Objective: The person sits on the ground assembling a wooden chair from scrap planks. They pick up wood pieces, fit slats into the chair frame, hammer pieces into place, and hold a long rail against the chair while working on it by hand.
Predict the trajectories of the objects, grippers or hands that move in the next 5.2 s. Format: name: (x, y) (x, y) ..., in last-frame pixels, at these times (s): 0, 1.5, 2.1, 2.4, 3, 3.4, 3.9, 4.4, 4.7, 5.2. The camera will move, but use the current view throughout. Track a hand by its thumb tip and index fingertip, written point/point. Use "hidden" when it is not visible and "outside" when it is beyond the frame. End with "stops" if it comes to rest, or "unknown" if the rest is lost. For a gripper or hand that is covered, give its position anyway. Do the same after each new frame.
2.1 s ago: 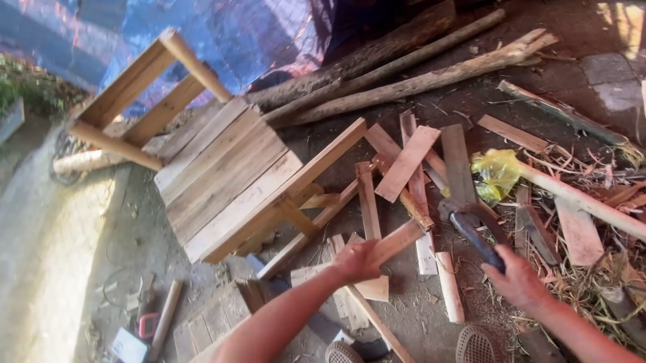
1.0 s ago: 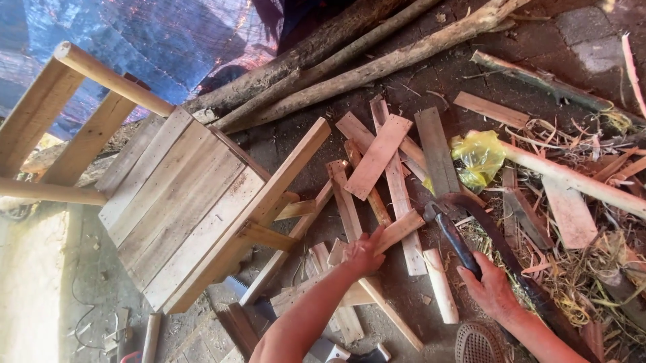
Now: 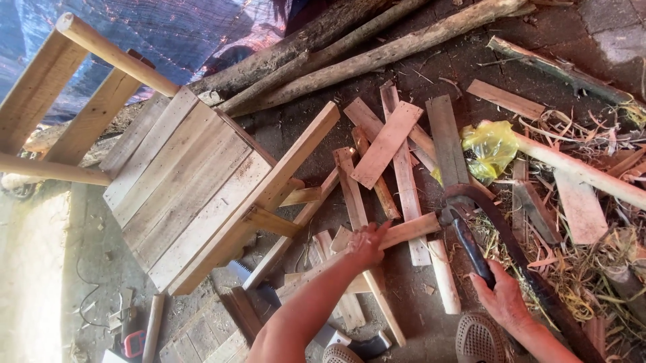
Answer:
claw hammer with black handle: (469, 245) (464, 243) (465, 245) (480, 242) (483, 251) (463, 261) stops
L-shaped piece of two joined slats: (392, 236) (389, 237) (390, 238) (389, 236) (332, 238) (279, 285) (293, 284) (304, 271) (304, 271) (310, 267)
left hand: (372, 247)/(391, 220) (369, 254)/(380, 225) (369, 252)/(381, 225) (368, 255)/(379, 228) (335, 259)/(317, 228) (295, 298)/(267, 281) (275, 290)/(279, 278) (271, 266)/(287, 261) (270, 268)/(282, 262) (272, 257)/(285, 251)
right hand: (473, 277)/(476, 274) (469, 269)/(472, 266) (474, 272)/(477, 271) (483, 272)/(486, 267) (486, 274)/(503, 263) (432, 255)/(415, 225) (379, 203)/(382, 196) (384, 191)/(389, 192) (381, 189)/(389, 191) (388, 188)/(393, 185)

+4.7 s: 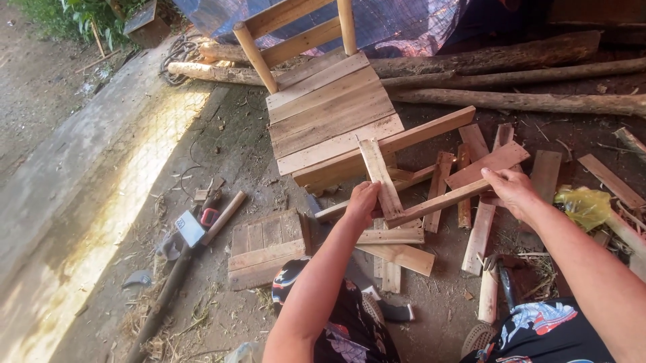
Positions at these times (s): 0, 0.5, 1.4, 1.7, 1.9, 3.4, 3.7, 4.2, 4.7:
L-shaped piece of two joined slats: (391, 205) (397, 203) (396, 206) (406, 202) (410, 200) (425, 202) stops
left hand: (377, 183)/(384, 186) (383, 176)/(390, 179) (379, 172)/(392, 179) (387, 169)/(400, 176) (391, 167)/(404, 174) (406, 167)/(416, 172) stops
right hand: (485, 172)/(486, 181) (493, 172)/(493, 177) (487, 174)/(486, 177) (498, 169)/(496, 172) (502, 168)/(502, 170) (529, 159)/(514, 162) (529, 159)/(514, 162) (529, 160)/(516, 164) (538, 157)/(515, 161)

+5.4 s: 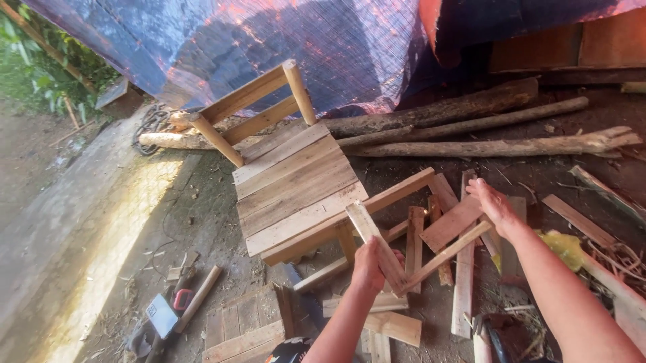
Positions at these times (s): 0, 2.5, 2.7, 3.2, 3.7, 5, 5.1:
claw hammer with black handle: (499, 345) hidden (582, 282) (451, 204) (396, 212) (405, 208) (409, 201)

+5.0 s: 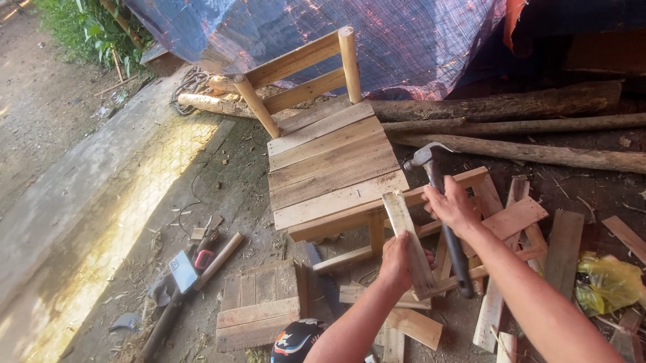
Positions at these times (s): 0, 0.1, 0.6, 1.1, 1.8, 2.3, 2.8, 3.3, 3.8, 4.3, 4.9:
claw hammer with black handle: (442, 207) (448, 200) (425, 196) (427, 195) (576, 235) outside (579, 356) hidden hidden hidden hidden
L-shaped piece of two joined slats: (421, 272) (419, 271) (419, 270) (419, 271) (421, 284) (439, 347) (420, 338) stops
H-shaped wooden chair frame with long rails: (376, 232) (376, 232) (376, 232) (376, 232) (376, 232) (376, 232) (376, 232) (368, 227) (384, 228) (368, 214) (357, 214)
left hand: (403, 232)/(411, 237) (402, 232)/(410, 237) (402, 232)/(409, 237) (402, 232)/(410, 238) (413, 244)/(422, 250) (433, 325)/(440, 317) (392, 269)/(368, 257) (385, 234)/(372, 235) (392, 236)/(383, 239) (352, 221)/(349, 227) (352, 209)/(355, 213)
right hand: (425, 188)/(427, 191) (432, 195)/(438, 195) (419, 205)/(418, 179) (418, 205)/(417, 180) (556, 221)/(562, 223) outside/(596, 357) outside/(582, 346) (445, 222)/(432, 199) (436, 203)/(424, 196) (405, 209)/(404, 195) (390, 219)/(394, 210)

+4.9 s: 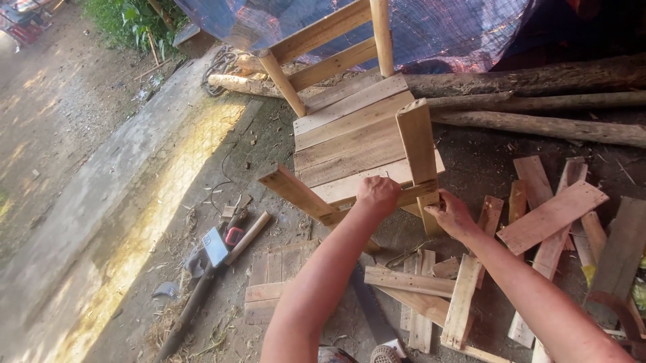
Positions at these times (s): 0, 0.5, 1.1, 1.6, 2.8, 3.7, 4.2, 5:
L-shaped piece of two joined slats: (455, 327) (455, 327) (455, 327) (455, 327) (455, 327) (455, 327) (615, 350) (477, 341)
H-shaped wooden chair frame with long rails: (389, 203) (389, 197) (377, 200) stops
left hand: (383, 197)/(385, 201) (385, 192)/(388, 187) (349, 218)/(307, 205) (345, 222)/(306, 205) (355, 273)/(320, 249) outside unknown
right hand: (424, 208)/(428, 198) (427, 205)/(432, 195) (412, 223)/(432, 201) (414, 212)/(433, 197) (442, 268)/(450, 249) (486, 360)/(480, 326) outside/(644, 318) (509, 315)/(525, 286)

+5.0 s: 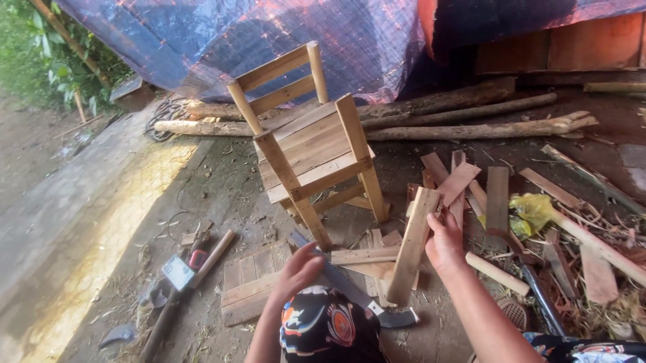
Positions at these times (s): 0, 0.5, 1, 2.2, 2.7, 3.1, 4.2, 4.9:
L-shaped piece of two joined slats: (416, 242) (394, 228) (366, 220) (342, 249) (345, 249) (348, 250) (353, 245) (360, 246)
short pale wooden slat: (365, 256) (365, 256) (365, 256) (387, 231) (406, 237) (412, 240) (421, 236) (411, 243)
left hand: (321, 263)/(319, 244) (374, 279)/(374, 260) (369, 243)/(348, 230) (339, 276)/(328, 258) (341, 278)/(329, 260) (342, 281)/(330, 261) (343, 266)/(332, 246) (343, 266)/(334, 238)
right hand: (430, 217)/(436, 201) (403, 214)/(418, 199) (353, 248)/(371, 221) (412, 221)/(411, 215) (424, 256)/(417, 248) (439, 267)/(427, 254) (419, 231)/(420, 217) (407, 226)/(402, 216)

